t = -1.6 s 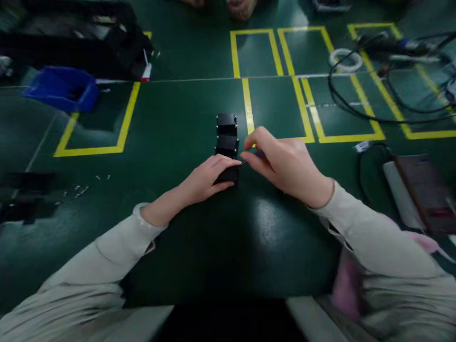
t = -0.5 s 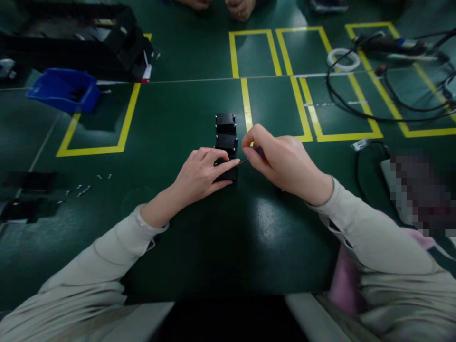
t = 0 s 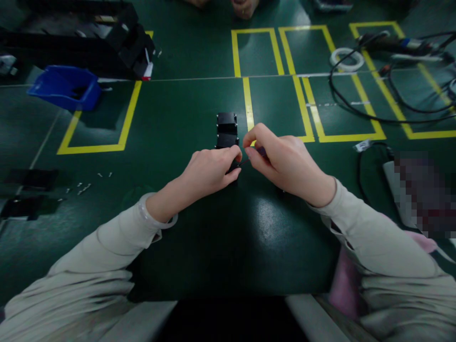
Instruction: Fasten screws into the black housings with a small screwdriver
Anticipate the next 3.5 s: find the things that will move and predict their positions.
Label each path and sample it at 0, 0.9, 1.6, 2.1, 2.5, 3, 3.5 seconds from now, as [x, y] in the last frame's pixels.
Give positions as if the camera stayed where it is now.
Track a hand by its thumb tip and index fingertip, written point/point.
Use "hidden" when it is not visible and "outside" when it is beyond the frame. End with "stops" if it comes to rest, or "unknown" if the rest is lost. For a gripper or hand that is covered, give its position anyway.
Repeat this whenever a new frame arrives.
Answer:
small screwdriver with purple handle: [259, 151] [261, 151] [262, 151] [264, 149] [283, 118] [245, 142] [220, 165]
black rectangular housing: [232, 168] hidden hidden hidden [226, 173] [226, 173] [223, 175]
left hand: [237, 169]/[236, 159] [239, 164]/[240, 157] [240, 164]/[241, 158] [238, 164]/[236, 163] [229, 161]/[228, 159] unknown
right hand: [248, 149]/[244, 146] [251, 149]/[247, 147] [251, 150]/[247, 148] [255, 145]/[251, 143] [288, 108]/[280, 118] [248, 152]/[237, 149] [228, 183]/[219, 174]

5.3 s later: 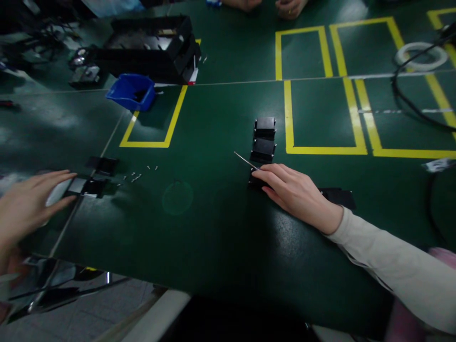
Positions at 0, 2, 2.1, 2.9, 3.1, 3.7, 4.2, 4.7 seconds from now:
small screwdriver with purple handle: [256, 169] [251, 177] [251, 177] [248, 171] [244, 170] stops
black rectangular housing: [259, 179] [256, 186] [257, 187] [255, 186] [254, 185] stops
right hand: [265, 187]/[254, 175] [270, 191]/[249, 183] [270, 190]/[249, 183] [257, 193]/[245, 178] [253, 195]/[242, 178] [251, 189]/[241, 178] stops

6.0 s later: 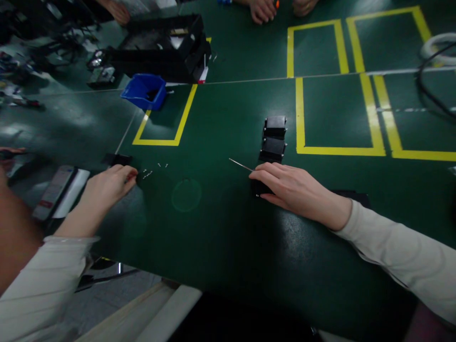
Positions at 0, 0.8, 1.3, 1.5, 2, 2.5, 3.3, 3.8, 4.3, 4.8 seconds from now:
small screwdriver with purple handle: [253, 171] [247, 173] [249, 174] [251, 173] [257, 169] [280, 164] [319, 168] [307, 186] [304, 186] [285, 184]
left hand: [136, 178]/[136, 174] [96, 191]/[94, 188] [98, 194]/[97, 190] [100, 195]/[99, 191] [103, 198]/[100, 189] [107, 198]/[96, 184] [106, 184]/[93, 161] [255, 201]/[268, 173] [262, 194]/[272, 175] [266, 194]/[272, 176]
right hand: [264, 192]/[250, 178] [257, 192]/[246, 182] [260, 195]/[247, 182] [261, 194]/[248, 181] [266, 191]/[255, 177] [288, 190]/[278, 175] [322, 182]/[313, 173] [293, 181]/[295, 186] [289, 182]/[291, 185] [290, 184]/[288, 190]

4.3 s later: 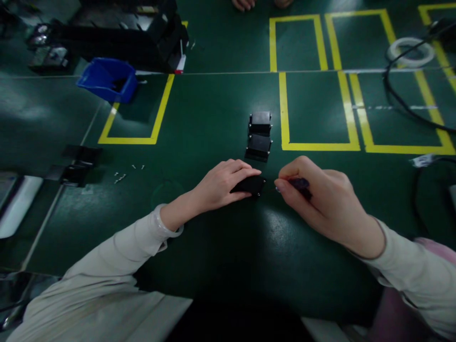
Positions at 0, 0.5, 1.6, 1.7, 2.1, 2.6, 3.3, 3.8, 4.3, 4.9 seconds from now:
small screwdriver with purple handle: [292, 186] [274, 184] hidden hidden hidden hidden hidden hidden hidden [284, 181]
right hand: [277, 182]/[280, 185] [279, 184]/[277, 191] [270, 200]/[276, 211] [270, 197]/[276, 207] [277, 190]/[275, 195] [273, 190]/[277, 194] [274, 188]/[278, 190] [278, 184]/[274, 185] [281, 183]/[274, 182] [280, 177]/[278, 175]

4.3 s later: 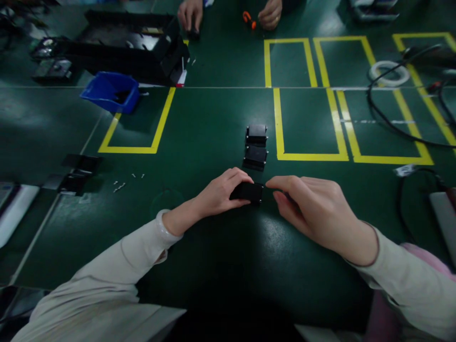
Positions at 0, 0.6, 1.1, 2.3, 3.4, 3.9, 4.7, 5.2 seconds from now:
small screwdriver with purple handle: hidden [280, 192] [289, 189] [296, 190] [288, 186] stops
black rectangular housing: [249, 192] [246, 189] [243, 185] [243, 184] [243, 180] stops
left hand: [250, 202]/[253, 186] [248, 200]/[249, 183] [242, 195]/[250, 174] [247, 195]/[251, 174] [246, 190]/[253, 172] [248, 189]/[252, 172] stops
right hand: [277, 194]/[270, 193] [276, 188]/[274, 186] [287, 182]/[284, 181] [299, 182]/[291, 181] [287, 184]/[279, 175] [288, 182]/[279, 173] [289, 182]/[281, 173] [289, 181]/[283, 179]

